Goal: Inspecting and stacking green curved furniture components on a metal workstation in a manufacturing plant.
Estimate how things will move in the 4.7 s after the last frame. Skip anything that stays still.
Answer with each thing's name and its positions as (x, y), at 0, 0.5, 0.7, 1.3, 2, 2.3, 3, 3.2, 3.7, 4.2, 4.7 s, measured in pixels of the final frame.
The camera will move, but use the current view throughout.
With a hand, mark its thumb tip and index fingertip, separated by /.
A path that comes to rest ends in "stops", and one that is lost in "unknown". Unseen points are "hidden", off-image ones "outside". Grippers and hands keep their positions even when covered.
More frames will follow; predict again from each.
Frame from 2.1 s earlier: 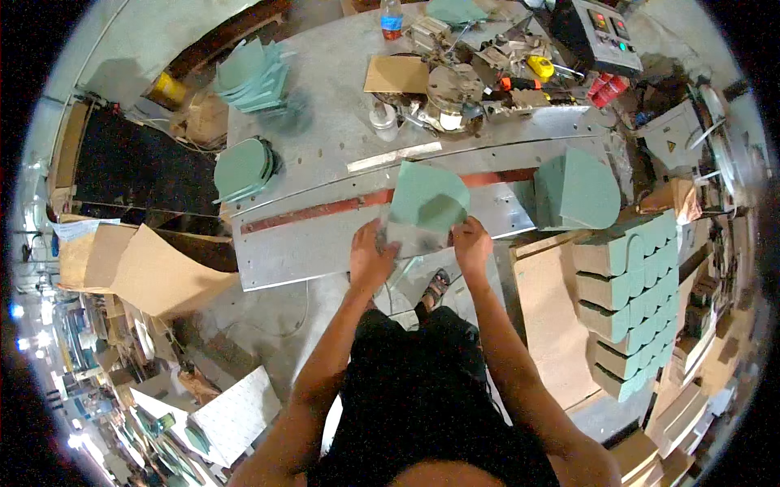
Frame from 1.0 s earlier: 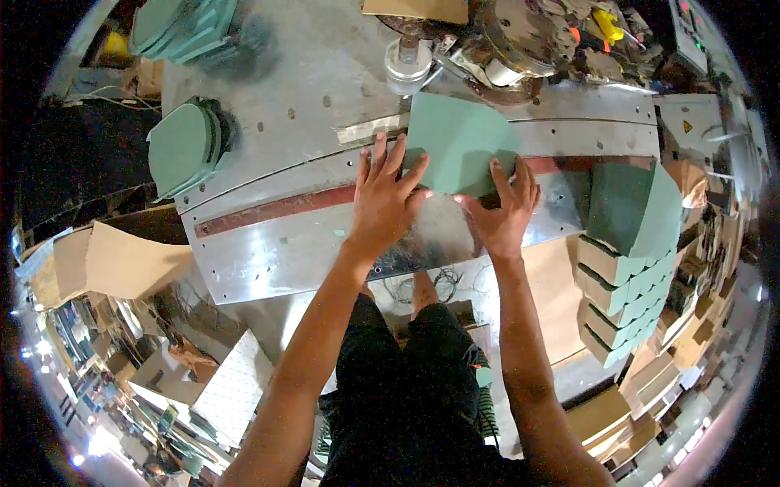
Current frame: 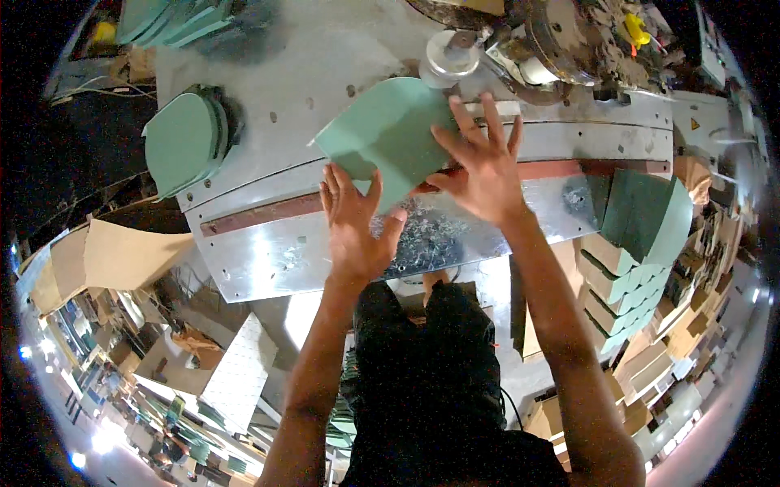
green D-shaped panel: (390, 140) (383, 120) (386, 115) (362, 98) (378, 266) (426, 318) (329, 400) (294, 393) (267, 245) (148, 188) (165, 143)
left hand: (402, 212)/(375, 174) (348, 154)/(333, 128) (364, 166)/(351, 142) (324, 148)/(308, 129) (366, 314)/(373, 321) (400, 344)/(420, 356) (117, 363)/(97, 233) (87, 345)/(93, 199) (168, 226)/(150, 198) (170, 233)/(143, 212) (152, 142)/(157, 130)
right hand: (433, 188)/(433, 136) (401, 183)/(399, 133) (411, 183)/(417, 139) (393, 162)/(405, 120) (471, 246)/(430, 195) (490, 311)/(480, 260) (409, 338)/(399, 291) (346, 356)/(347, 311) (277, 254)/(279, 204) (155, 168)/(178, 143) (349, 200)/(364, 179)

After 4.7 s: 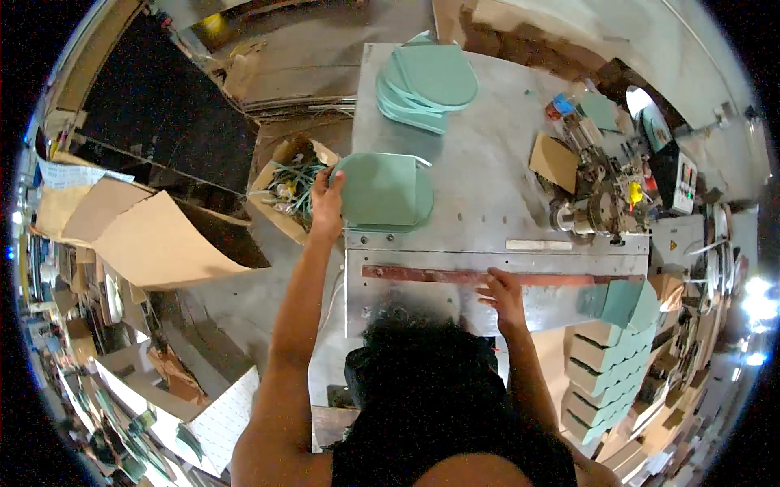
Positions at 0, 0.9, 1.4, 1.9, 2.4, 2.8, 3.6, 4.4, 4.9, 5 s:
green D-shaped panel: (642, 307) (642, 307) (627, 291) (640, 298) (545, 297) (532, 287) (550, 267) (508, 255) (505, 247) (507, 244)
left hand: (345, 177)/(339, 168) (327, 215)/(336, 223) (454, 306)/(455, 312) (460, 347)/(460, 350) (491, 336)/(485, 328) (509, 317)/(518, 290) (530, 293)/(542, 270) (493, 289)/(494, 263) (508, 302)/(492, 276) (505, 303)/(492, 277)
right hand: (491, 278)/(488, 270) (605, 318)/(606, 312) (636, 309)/(636, 314) (654, 319)/(653, 319) (568, 316)/(567, 308) (539, 317)/(554, 304) (540, 299)/(567, 282) (515, 288)/(534, 262) (500, 286)/(515, 262) (497, 280)/(514, 255)

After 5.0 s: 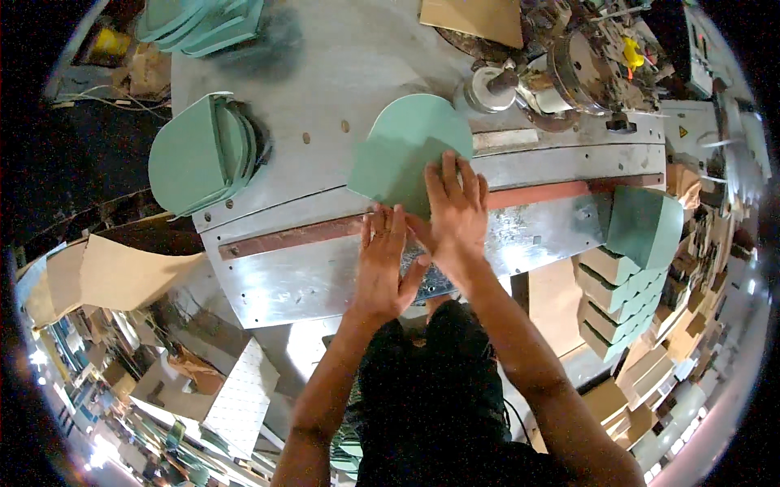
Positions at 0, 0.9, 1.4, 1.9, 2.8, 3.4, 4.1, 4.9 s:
green D-shaped panel: (412, 153) (380, 117) (358, 120) (403, 313) (437, 382) (458, 449) (443, 424) (295, 396)
left hand: (422, 254)/(398, 212) (375, 194)/(358, 169) (331, 147)/(298, 118) (409, 354)/(429, 362) (359, 367)/(363, 348) (315, 412)/(351, 407) (249, 416)/(294, 283) (182, 334)/(189, 235)
right hand: (412, 213)/(431, 168) (389, 183)/(415, 147) (377, 149)/(412, 120) (474, 307)/(452, 225) (471, 369)/(536, 348) (499, 422)/(516, 376) (487, 394)/(503, 334) (332, 356)/(355, 273)

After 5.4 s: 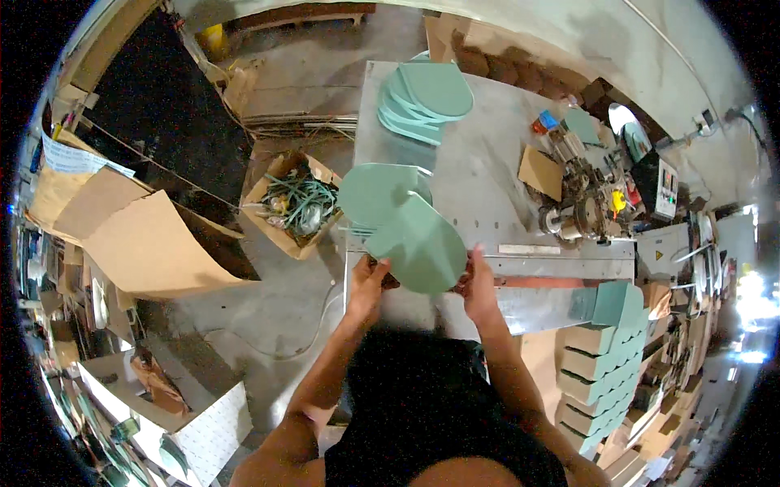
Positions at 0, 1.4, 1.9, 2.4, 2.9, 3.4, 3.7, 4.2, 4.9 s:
green D-shaped panel: (418, 245) (392, 194) stops
green D-shaped panel: (631, 307) (631, 307) (628, 307) (622, 305) (570, 311) (528, 291) (541, 284) (541, 266) (513, 254)
left hand: (389, 259)/(391, 253) (441, 271)/(441, 283) (496, 322)/(493, 335) (484, 342)/(484, 339) (498, 326)/(494, 318) (500, 315)/(511, 292) (514, 307)/(524, 285) (519, 293)/(524, 269) (501, 297)/(497, 269)
right hand: (479, 246)/(459, 249) (554, 268)/(522, 255) (622, 326)/(619, 326) (627, 319)/(623, 323) (573, 328)/(570, 328) (526, 320)/(530, 320) (522, 315)/(546, 297) (528, 297)/(548, 278) (513, 293)/(525, 262)

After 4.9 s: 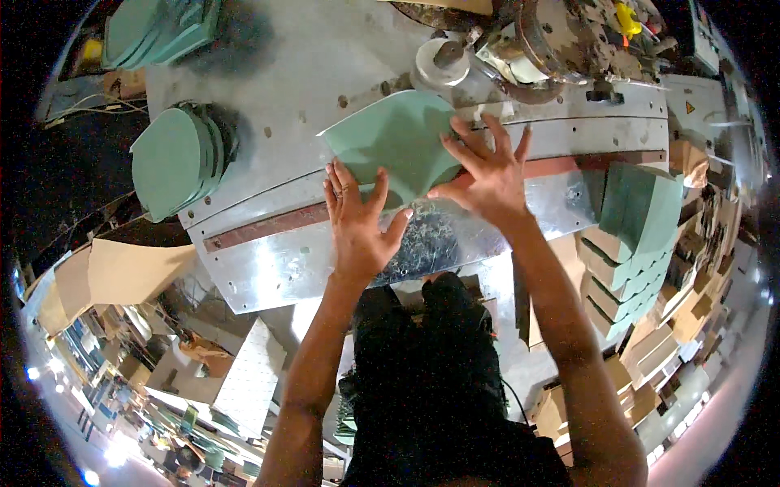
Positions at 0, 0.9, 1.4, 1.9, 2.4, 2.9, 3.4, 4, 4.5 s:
green D-shaped panel: (394, 144) (343, 150) (296, 136) (241, 197) outside outside outside outside (173, 474)
left hand: (407, 212)/(386, 169) (356, 172)/(337, 145) (333, 180)/(316, 154) (298, 166)/(263, 143) (352, 327)/(355, 338) (409, 421)/(335, 339) (455, 445)/(437, 425) (381, 455)/(345, 438) unknown
right hand: (436, 197)/(444, 140) (416, 187)/(418, 146) (376, 172)/(390, 128) (346, 151)/(377, 111) (401, 315)/(372, 241) (369, 376)/(376, 349) (429, 406)/(419, 371) (375, 407)/(336, 370) (236, 383)/(239, 331)

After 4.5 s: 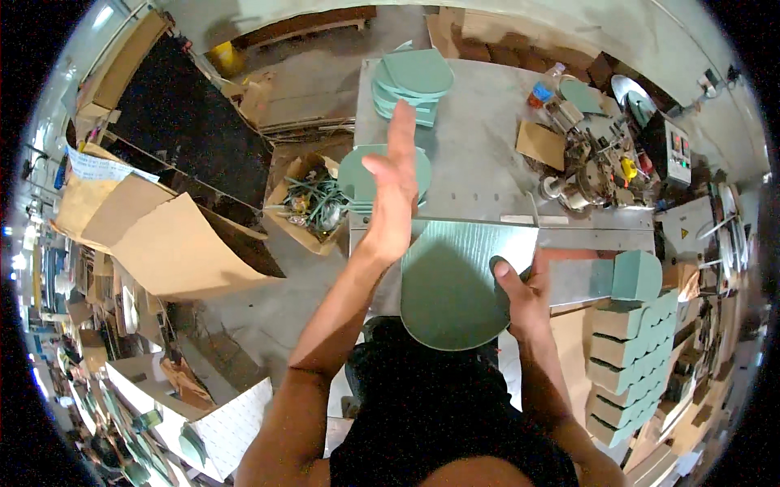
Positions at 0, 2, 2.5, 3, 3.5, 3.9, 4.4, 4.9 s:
green D-shaped panel: (464, 280) (388, 203) (385, 209) (399, 231) (391, 252) (387, 215) (369, 169) (379, 177)
left hand: (366, 159)/(403, 105) (390, 233)/(385, 213) (363, 238)/(366, 230) (367, 239)/(372, 231) (362, 262)/(365, 249) (355, 236)/(354, 219) (331, 161)/(334, 157) (343, 161)/(341, 156)
right hand: (496, 261)/(504, 238) (437, 234)/(428, 208) (425, 247)/(432, 212) (423, 254)/(425, 237) (411, 284)/(412, 263) (397, 252)/(400, 235) (438, 259)/(440, 249) (478, 277)/(476, 272)

